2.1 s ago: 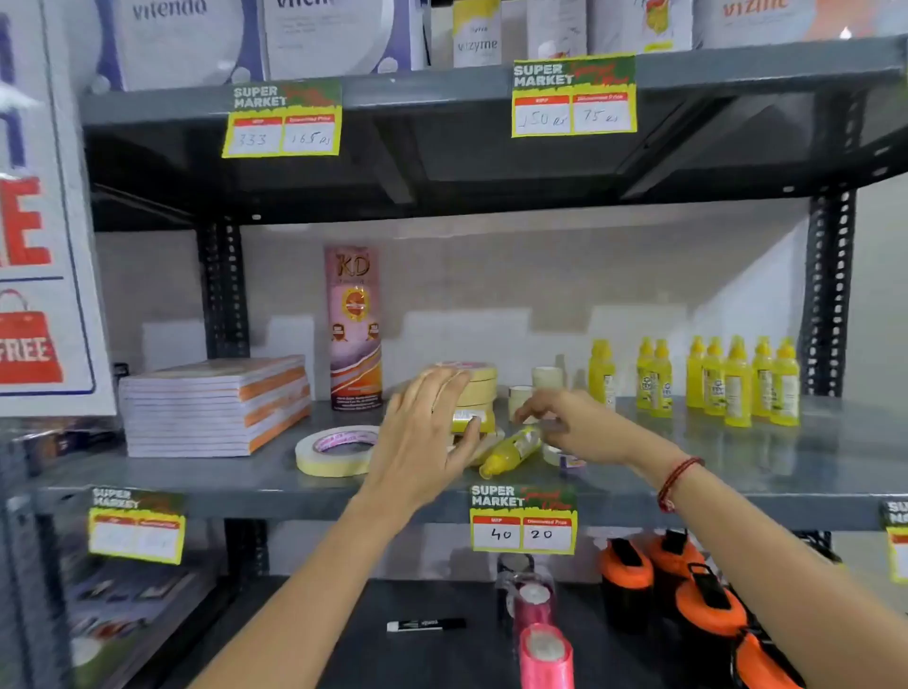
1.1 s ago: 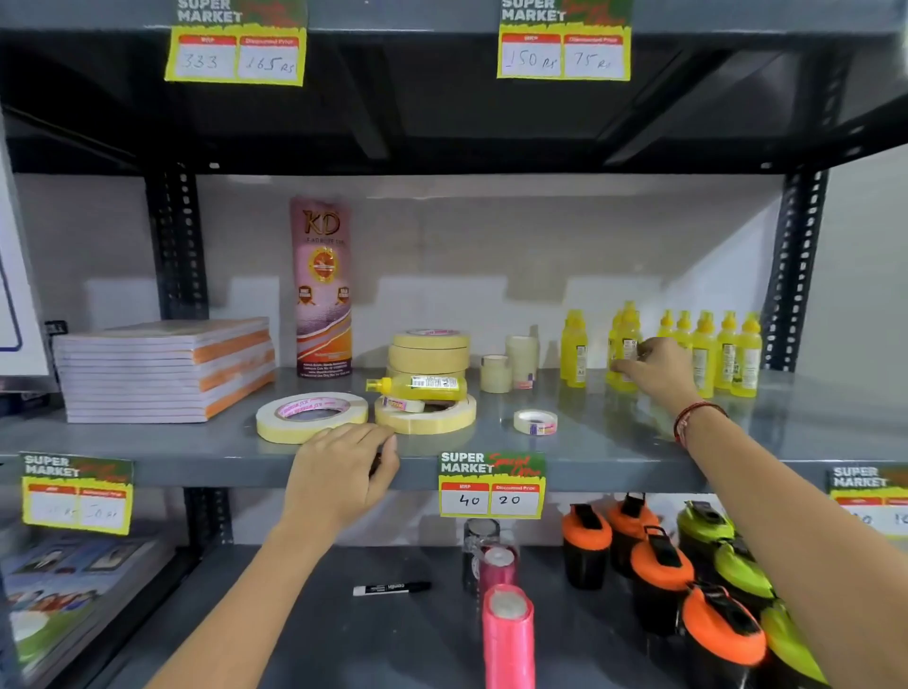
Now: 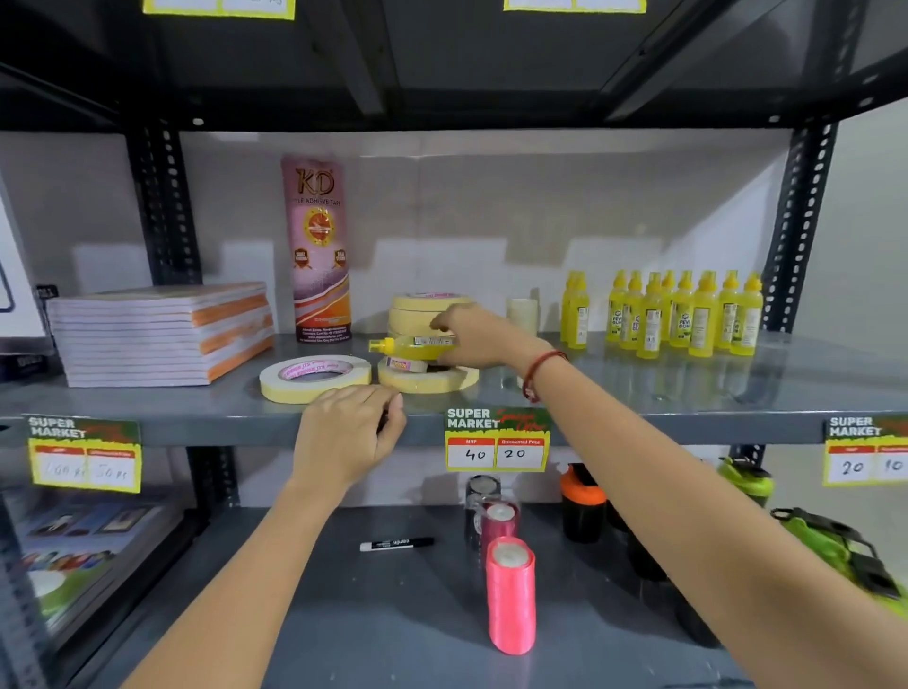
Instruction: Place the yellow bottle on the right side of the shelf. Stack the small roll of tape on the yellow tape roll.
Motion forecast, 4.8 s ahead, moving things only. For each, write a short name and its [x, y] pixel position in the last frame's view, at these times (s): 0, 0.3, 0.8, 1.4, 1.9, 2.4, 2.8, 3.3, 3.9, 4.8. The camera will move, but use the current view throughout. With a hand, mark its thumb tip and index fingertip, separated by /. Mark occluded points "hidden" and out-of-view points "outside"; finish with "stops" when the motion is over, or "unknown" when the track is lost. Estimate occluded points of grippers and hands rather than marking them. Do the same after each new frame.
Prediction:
yellow glue bottle: [416, 345] [414, 335] [573, 307] [590, 316] [584, 308] stops
small clear tape roll: [407, 365] [407, 365] [407, 365] [407, 365] [407, 365] [418, 347] [496, 306] [494, 317] stops
small clear tape roll: [537, 381] [537, 381] [537, 381] [537, 381] [537, 381] [537, 381] [537, 381] [537, 381] [537, 381] [494, 306]
right hand: [437, 351]/[440, 333] [440, 343]/[440, 330] [555, 322]/[582, 324] [570, 348]/[595, 341] [434, 367]/[438, 359] [416, 334]/[417, 335] [497, 303]/[494, 302] [504, 309]/[495, 309] [490, 371]/[512, 343] [493, 312]/[487, 294]

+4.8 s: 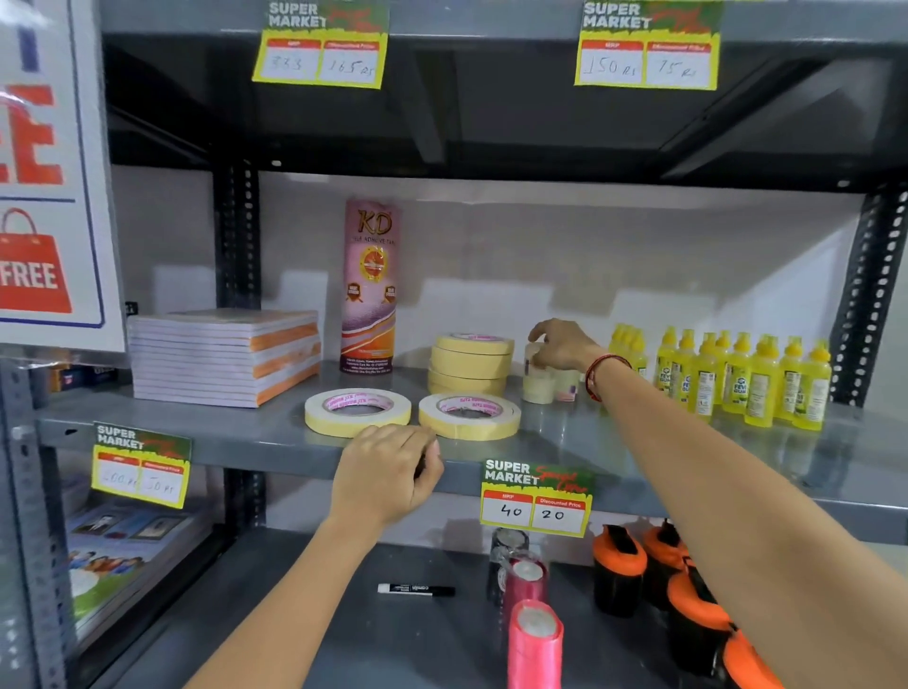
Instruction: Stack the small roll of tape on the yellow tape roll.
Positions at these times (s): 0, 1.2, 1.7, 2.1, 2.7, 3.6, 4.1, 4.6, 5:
large yellow tape roll: [470, 416] [470, 416] [457, 419] [451, 319] [462, 333] [463, 333] [458, 334] stops
right hand: [536, 360]/[530, 340] [529, 350]/[531, 335] [450, 436]/[448, 420] [455, 340]/[460, 329] [441, 339]/[459, 332] [446, 353]/[464, 344] [441, 357]/[465, 342] [394, 353]/[397, 326] [390, 421]/[364, 416]

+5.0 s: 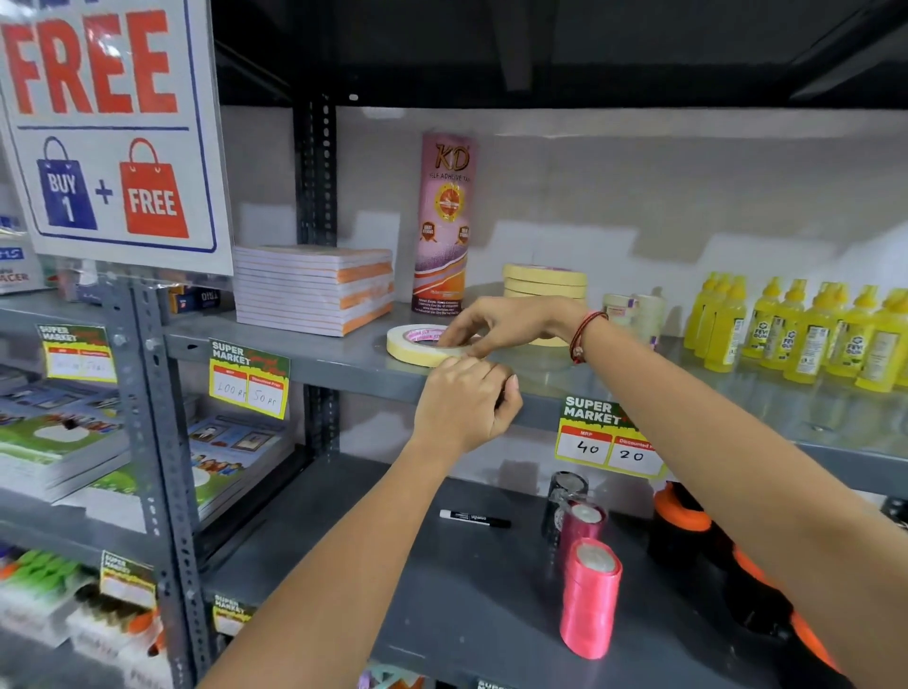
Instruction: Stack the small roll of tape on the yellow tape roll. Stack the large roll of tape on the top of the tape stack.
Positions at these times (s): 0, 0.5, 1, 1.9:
large yellow tape roll: [430, 344] [486, 232] [540, 261] [543, 261]
right hand: [466, 356]/[441, 350] [488, 257]/[473, 237] [530, 261]/[537, 262] [519, 273]/[543, 268]

